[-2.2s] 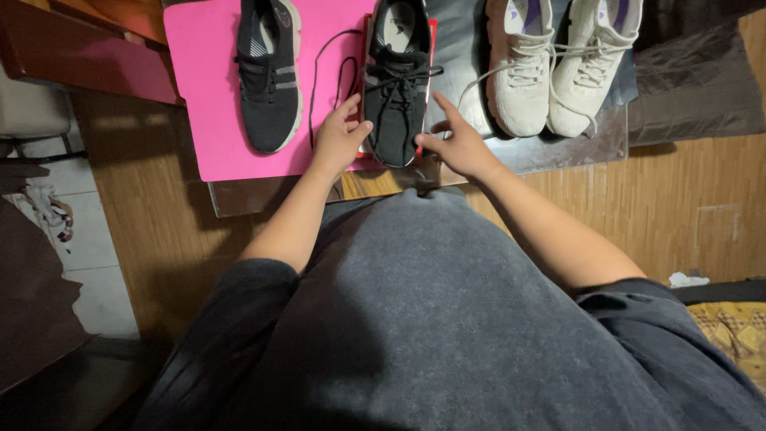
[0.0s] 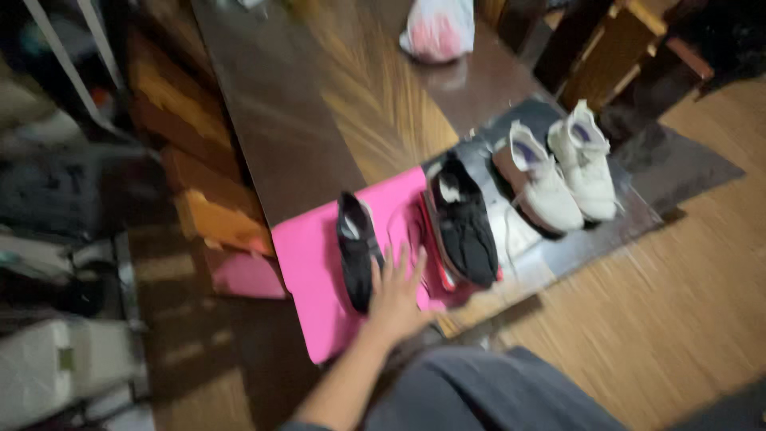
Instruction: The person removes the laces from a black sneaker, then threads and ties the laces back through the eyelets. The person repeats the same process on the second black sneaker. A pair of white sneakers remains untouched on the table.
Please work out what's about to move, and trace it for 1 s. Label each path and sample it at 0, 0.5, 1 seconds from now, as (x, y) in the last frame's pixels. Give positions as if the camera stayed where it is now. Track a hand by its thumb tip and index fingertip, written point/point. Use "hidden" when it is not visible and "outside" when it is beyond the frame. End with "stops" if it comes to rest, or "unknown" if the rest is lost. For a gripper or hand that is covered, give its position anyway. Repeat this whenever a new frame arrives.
left hand: (446, 313)/(423, 246) (443, 304)/(419, 246) (399, 278)/(364, 200)

